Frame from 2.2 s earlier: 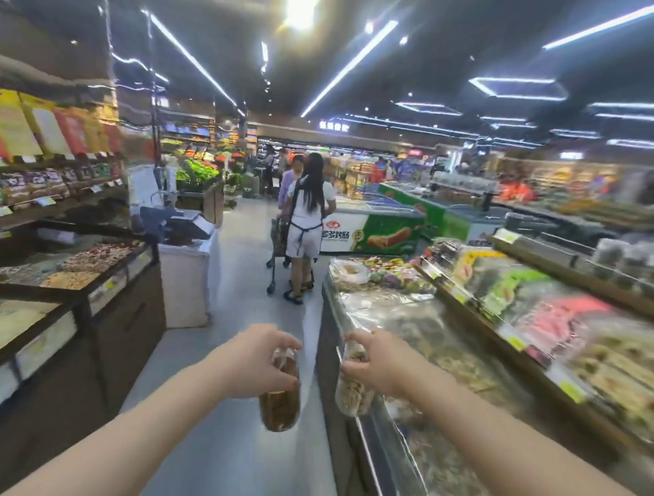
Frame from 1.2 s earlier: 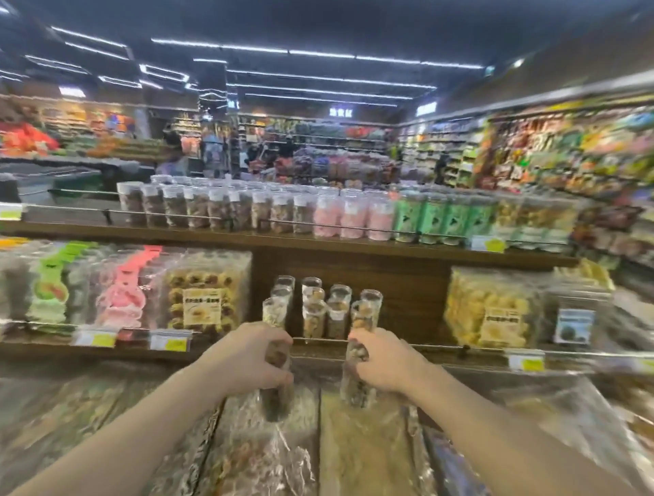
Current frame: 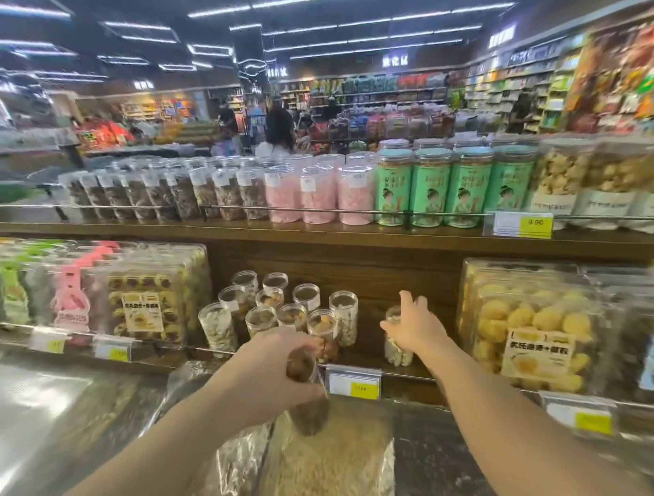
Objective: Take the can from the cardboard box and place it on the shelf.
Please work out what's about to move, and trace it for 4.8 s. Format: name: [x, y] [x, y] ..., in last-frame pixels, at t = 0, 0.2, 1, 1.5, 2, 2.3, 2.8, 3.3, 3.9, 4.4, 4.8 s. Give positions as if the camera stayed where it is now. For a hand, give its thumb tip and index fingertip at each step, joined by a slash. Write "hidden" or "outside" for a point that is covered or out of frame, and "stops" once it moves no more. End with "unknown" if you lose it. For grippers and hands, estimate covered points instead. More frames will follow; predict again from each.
clear can of brown nuts: [306, 394] [307, 387] [356, 342] [350, 342] [348, 340] [348, 340] hidden hidden hidden hidden hidden
left hand: [328, 382]/[323, 334] [328, 379]/[325, 332] [359, 337]/[372, 319] [359, 337]/[359, 308] [216, 383]/[221, 345] [50, 494]/[61, 435] unknown
right hand: [382, 321]/[403, 295] [389, 307]/[409, 287] [422, 351]/[430, 323] [400, 348]/[409, 319] [267, 359]/[276, 324] [124, 430]/[139, 384] outside unknown

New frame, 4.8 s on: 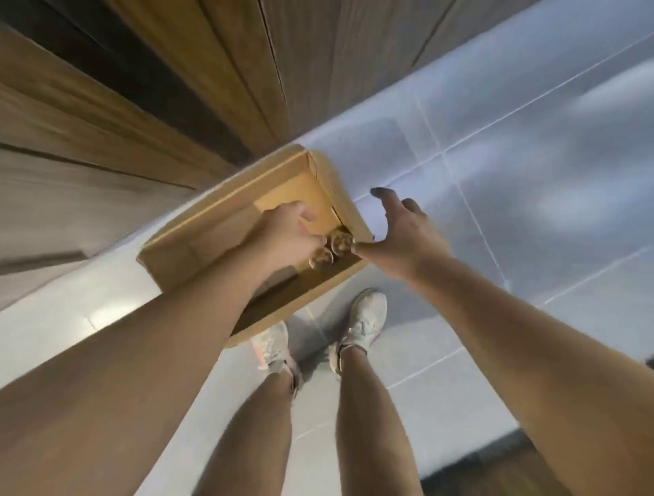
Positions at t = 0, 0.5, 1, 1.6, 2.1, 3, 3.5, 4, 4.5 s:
clear can of brown snacks: [341, 243] [335, 244] [337, 240] [328, 248] [381, 213] hidden hidden hidden hidden
clear can of brown snacks: [321, 260] [324, 252] [311, 254] [285, 254] [316, 222] hidden hidden hidden hidden
left hand: [330, 242]/[321, 223] [329, 257]/[320, 244] [315, 257]/[314, 244] [295, 261]/[291, 244] [331, 241]/[327, 207] unknown
right hand: [353, 246]/[370, 189] [334, 261]/[333, 234] [336, 262]/[333, 234] [329, 257]/[324, 232] [376, 234]/[375, 198] unknown

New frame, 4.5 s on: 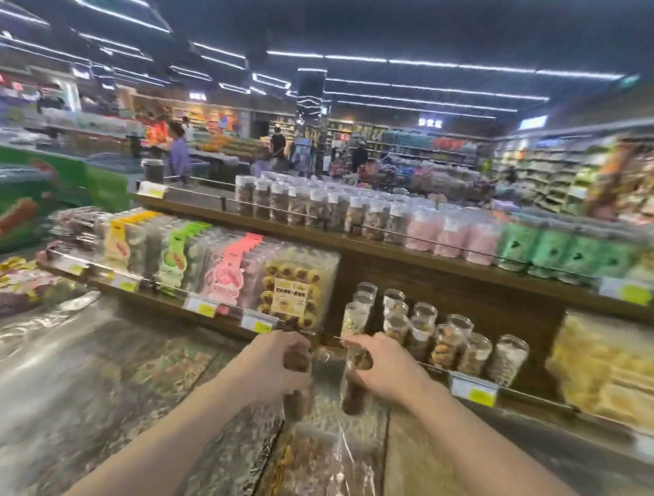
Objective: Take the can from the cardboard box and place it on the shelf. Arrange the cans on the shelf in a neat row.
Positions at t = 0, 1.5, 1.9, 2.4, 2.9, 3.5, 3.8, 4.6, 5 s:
clear can of brown snacks: [356, 381] [485, 324] [489, 334] stops
clear can of brown snacks: [297, 384] [430, 344] [444, 310] [454, 295] [448, 309] [443, 313] stops
left hand: [311, 378]/[310, 343] [449, 337]/[444, 316] [460, 299]/[456, 282] [466, 299]/[461, 279] [459, 312]/[452, 298] [427, 310]/[420, 302] [363, 326]/[361, 321] [363, 293]/[366, 289] [364, 287]/[354, 278]
right hand: [348, 368]/[347, 334] [477, 314]/[486, 304] [483, 317]/[494, 309] [488, 318]/[493, 308] [478, 319]/[482, 308] [462, 325]/[466, 312] [427, 327]/[432, 315] [386, 297]/[391, 289] [379, 288]/[373, 282]

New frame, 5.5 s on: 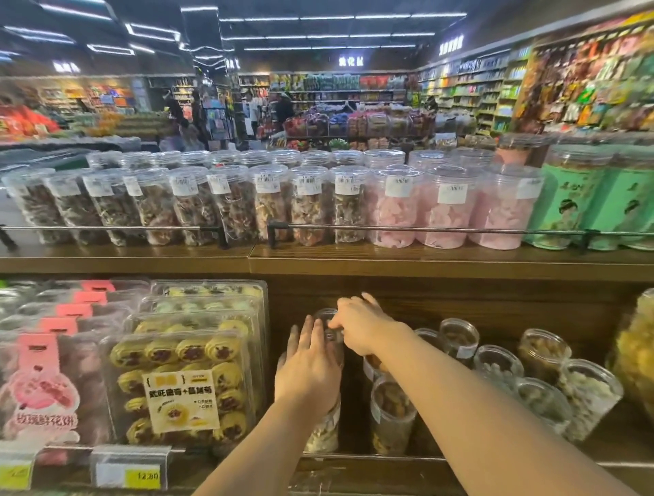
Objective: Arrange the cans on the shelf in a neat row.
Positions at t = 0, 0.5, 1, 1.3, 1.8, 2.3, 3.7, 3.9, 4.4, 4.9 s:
left hand: [328, 338]/[317, 314] [328, 339]/[321, 316] [328, 339]/[320, 315] [328, 339]/[317, 316] [330, 341]/[324, 317] [330, 340]/[324, 318] [326, 337]/[317, 315] [327, 336]/[316, 314] [341, 360]/[295, 331] [335, 383]/[295, 357]
right hand: [349, 331]/[330, 318] [346, 328]/[326, 318] [340, 327]/[326, 320] [325, 325]/[321, 325] [367, 331]/[380, 312] [356, 323]/[373, 306] [389, 350]/[400, 316] [389, 356]/[402, 321] stops

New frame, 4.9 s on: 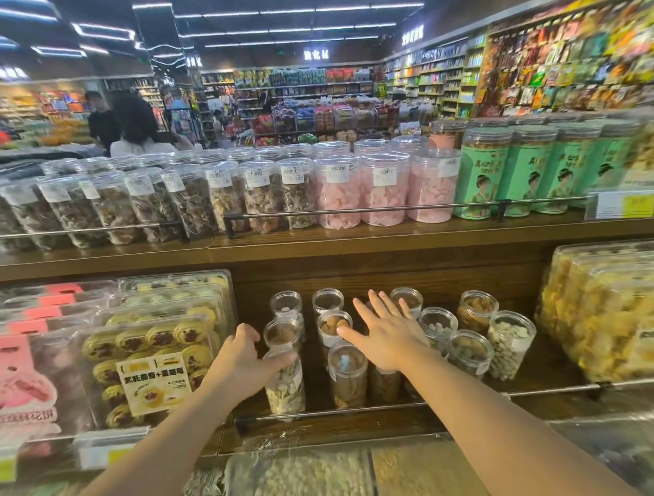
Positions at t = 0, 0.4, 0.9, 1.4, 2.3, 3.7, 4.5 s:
clear can of pale seeds: [285, 384] [292, 381] [280, 385] [286, 397] stops
clear can of tan nuts: [347, 376] [347, 376] [347, 376] [347, 376] [340, 377] [332, 375] [332, 375]
clear can of mixed brown nuts: [385, 384] [385, 384] [385, 384] [385, 384] [385, 384] [385, 384] [380, 349]
left hand: [294, 351]/[259, 334] [292, 363]/[290, 344] [280, 366]/[276, 344] [304, 321]/[295, 299] [306, 323]/[296, 301] [329, 327]/[297, 300] [329, 326]/[298, 300]
right hand: [341, 325]/[357, 296] [341, 325]/[357, 295] [341, 325]/[356, 295] [341, 323]/[357, 292] [334, 370]/[341, 342] [369, 309]/[370, 294] [376, 336]/[371, 318]

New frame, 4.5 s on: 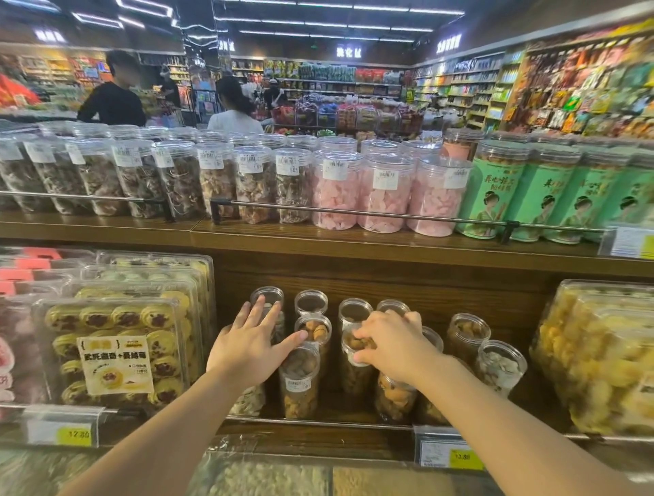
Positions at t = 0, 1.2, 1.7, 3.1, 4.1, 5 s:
right hand: [352, 348]/[351, 328] [404, 328]/[401, 303] [431, 354]/[428, 330] [397, 381]/[381, 357] [383, 369]/[386, 330] [487, 320]/[493, 324]

